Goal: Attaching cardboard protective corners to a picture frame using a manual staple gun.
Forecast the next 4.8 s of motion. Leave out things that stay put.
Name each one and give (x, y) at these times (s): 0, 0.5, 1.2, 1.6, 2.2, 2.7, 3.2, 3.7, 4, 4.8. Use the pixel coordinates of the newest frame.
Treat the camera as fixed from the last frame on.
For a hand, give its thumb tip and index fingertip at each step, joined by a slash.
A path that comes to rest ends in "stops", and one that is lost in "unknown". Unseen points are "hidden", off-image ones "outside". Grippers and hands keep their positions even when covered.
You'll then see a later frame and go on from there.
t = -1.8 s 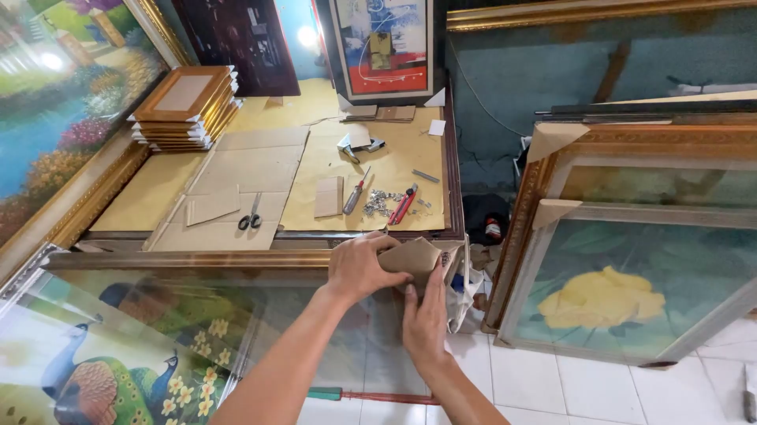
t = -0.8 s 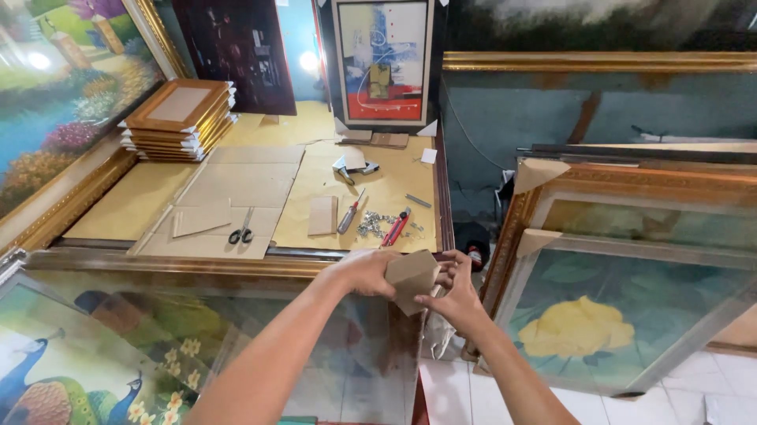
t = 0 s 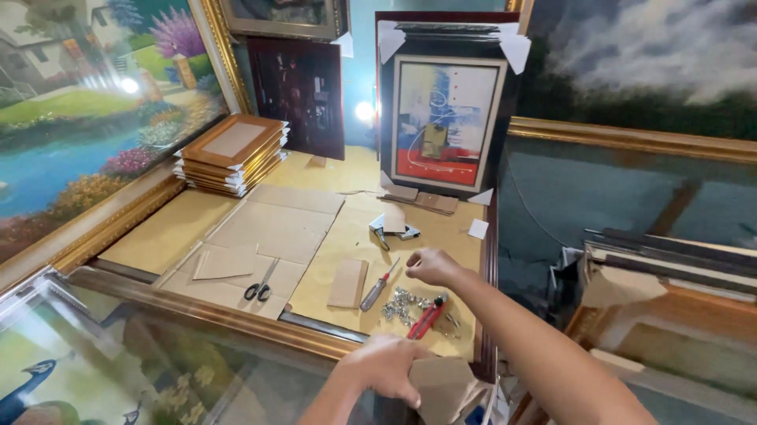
large gold picture frame with glass: (225, 360) (244, 305) (250, 305) outside outside outside outside outside outside outside
folded cardboard corner protector: (444, 387) (424, 339) (438, 338) outside outside outside outside outside outside outside
metal staple gun: (388, 231) (384, 231) (382, 214) (433, 270) outside outside outside outside outside outside
left hand: (417, 404)/(437, 373) (429, 351)/(438, 344) (422, 349)/(435, 340) outside outside outside outside outside outside outside
right hand: (406, 271)/(407, 266) (376, 246)/(382, 249) (400, 240)/(399, 225) (441, 290)/(448, 289) outside outside outside outside outside outside

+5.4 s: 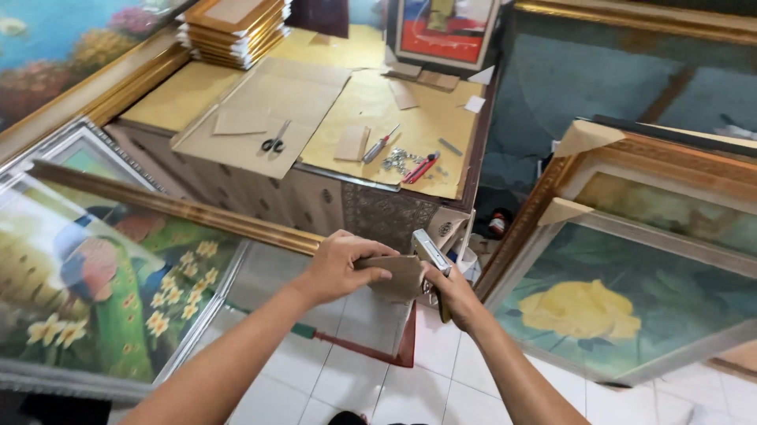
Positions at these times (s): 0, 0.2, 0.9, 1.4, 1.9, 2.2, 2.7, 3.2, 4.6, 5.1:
large gold picture frame with glass: (231, 272) (223, 262) (228, 250) (230, 255) (257, 243) (263, 258) (262, 310) (269, 335) (259, 329) (266, 307)
folded cardboard corner protector: (396, 276) (399, 260) (409, 242) (419, 232) (434, 244) (441, 259) (432, 349) (421, 384) (391, 386) (407, 352)
metal staple gun: (432, 257) (443, 249) (458, 253) (452, 248) (477, 248) (459, 247) (429, 286) (414, 341) (363, 331) (366, 270)
left hand: (397, 278)/(385, 266) (398, 256)/(385, 254) (403, 225)/(392, 218) (424, 277)/(422, 238) (448, 250)/(427, 229) (434, 249)/(428, 242) (419, 341)/(410, 327) (404, 382)/(398, 368) (379, 401)/(363, 390) (410, 359)/(378, 340)
right hand: (413, 260)/(416, 248) (419, 248)/(422, 257) (425, 242)/(434, 260) (429, 247)/(430, 254) (451, 247)/(460, 240) (445, 257)/(434, 247) (457, 309)/(441, 304) (403, 318)/(406, 324) (374, 341)/(385, 309) (385, 284)/(374, 279)

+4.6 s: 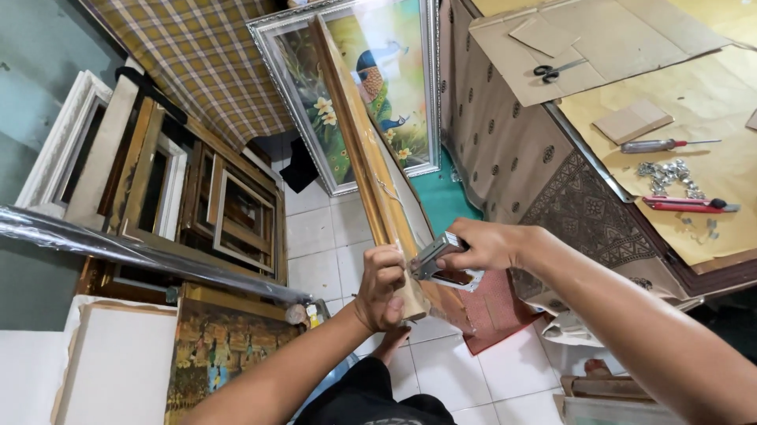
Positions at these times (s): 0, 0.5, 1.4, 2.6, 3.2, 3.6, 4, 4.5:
large gold picture frame with glass: (378, 177) (391, 163) (465, 106) (502, 99) (482, 57) (457, 49) (435, 32) (380, 13)
folded cardboard corner protector: (410, 297) (440, 286) (604, 264) hidden (658, 260) stops
folded cardboard corner protector: (633, 122) (633, 122) (633, 122) (612, 127) outside outside outside outside
metal staple gun: (441, 261) (494, 229) (722, 233) (742, 168) stops
left hand: (397, 301)/(397, 285) (441, 300)/(437, 265) (615, 255)/(618, 230) (538, 42)/(518, 59) (521, 19)/(528, 24) (457, 38)/(487, 13) (392, 27)/(399, 20) outside
right hand: (435, 266)/(468, 258) (491, 245)/(489, 236) (676, 213)/(706, 231) (600, 147)/(646, 113) outside outside outside outside

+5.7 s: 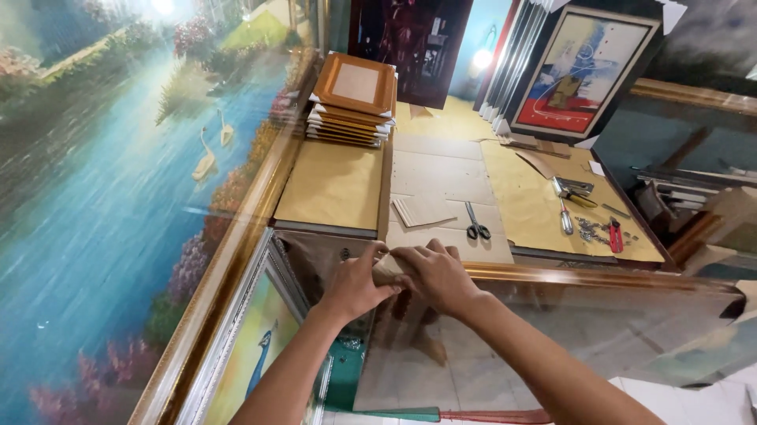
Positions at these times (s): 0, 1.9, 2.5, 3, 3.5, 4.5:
large gold picture frame with glass: (544, 336) hidden (499, 332) (492, 383) (481, 391) (480, 392)
folded cardboard corner protector: (388, 270) hidden (421, 324) (417, 386) (412, 399) (405, 389)
metal staple gun: (574, 191) (569, 145) (444, 272) (429, 336) (412, 339) (390, 332)
right hand: (398, 279)/(394, 250) (571, 150)/(571, 156) (441, 253)/(433, 266) (415, 334)/(423, 336) (418, 327)/(419, 329) (410, 371)/(389, 351)

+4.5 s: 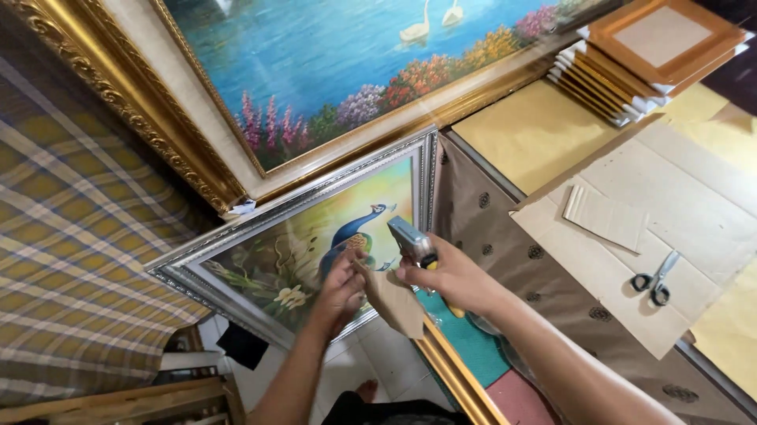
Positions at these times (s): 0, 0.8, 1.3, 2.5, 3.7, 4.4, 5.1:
large gold picture frame with glass: (455, 378) (474, 368) (473, 360) (444, 369) (423, 377) (455, 356) (591, 372)
folded cardboard corner protector: (395, 300) (420, 293) (421, 287) (381, 307) (363, 314) (399, 289) (491, 219)
metal staple gun: (414, 246) (425, 242) (439, 228) (432, 301) (417, 294) (530, 224) (607, 222)
left hand: (373, 279)/(369, 258) (424, 242)/(430, 254) (378, 269)/(402, 254) (361, 260)/(395, 277) (341, 271)/(350, 268) (380, 248)/(408, 263) (476, 191)/(479, 196)
right hand: (396, 279)/(404, 259) (396, 258)/(424, 253) (409, 247)/(439, 248) (435, 250)/(431, 297) (411, 264)/(412, 293) (525, 246)/(533, 232) (587, 242)/(589, 241)

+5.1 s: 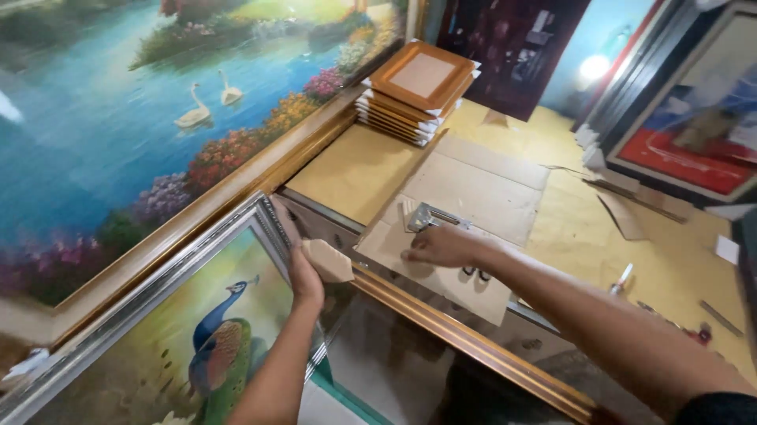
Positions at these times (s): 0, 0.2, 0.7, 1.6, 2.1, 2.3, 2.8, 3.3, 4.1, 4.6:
large gold picture frame with glass: (450, 366) (445, 367) outside outside outside outside outside outside outside outside
folded cardboard corner protector: (328, 261) (335, 255) (308, 289) (308, 289) hidden hidden hidden hidden hidden hidden
left hand: (300, 241)/(309, 244) (310, 235)/(316, 237) (500, 402)/(511, 370) outside outside outside outside (518, 412)/(530, 385) outside outside/(485, 399)
right hand: (399, 255)/(409, 251) (460, 342)/(466, 334) outside/(605, 417) outside unknown

